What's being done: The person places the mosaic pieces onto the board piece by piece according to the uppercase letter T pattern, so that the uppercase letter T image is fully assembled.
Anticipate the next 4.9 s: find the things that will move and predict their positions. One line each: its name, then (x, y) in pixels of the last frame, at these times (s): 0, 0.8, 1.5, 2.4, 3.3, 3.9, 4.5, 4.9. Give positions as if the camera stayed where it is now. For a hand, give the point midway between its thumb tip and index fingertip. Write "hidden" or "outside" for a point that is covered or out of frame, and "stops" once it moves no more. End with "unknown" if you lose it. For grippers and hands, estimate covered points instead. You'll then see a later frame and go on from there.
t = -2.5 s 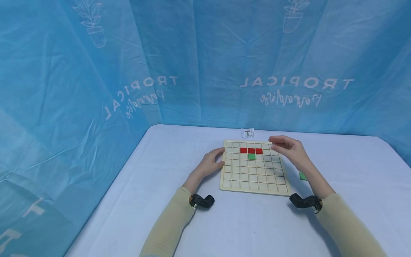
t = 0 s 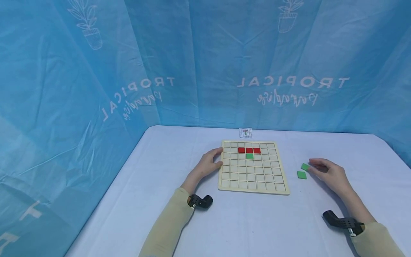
green square mosaic tile: (306, 167) (306, 167) (303, 154) (262, 149) (253, 152) (252, 155) (251, 160) (251, 162)
right hand: (303, 163) (303, 165) (301, 153) (259, 147) (250, 151) (249, 154) (247, 158) (247, 160)

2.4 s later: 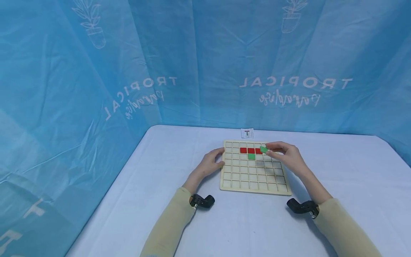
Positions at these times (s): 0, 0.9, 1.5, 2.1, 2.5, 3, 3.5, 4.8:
green square mosaic tile: (264, 149) (255, 152) (254, 155) (253, 160) stops
right hand: (261, 148) (252, 151) (251, 154) (249, 158) (249, 161) (248, 161) (248, 161) (279, 153)

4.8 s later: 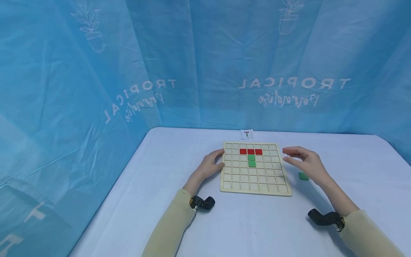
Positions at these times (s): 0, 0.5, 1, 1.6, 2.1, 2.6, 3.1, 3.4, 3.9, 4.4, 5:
green square mosaic tile: (304, 176) (304, 176) (304, 176) (304, 176) (304, 175) (305, 173) (305, 162) (295, 160) (276, 159) (261, 158) (255, 159)
right hand: (278, 154) (300, 158) (303, 165) (301, 172) (300, 174) (301, 172) (302, 161) (292, 159) (273, 158) (258, 156) (252, 158)

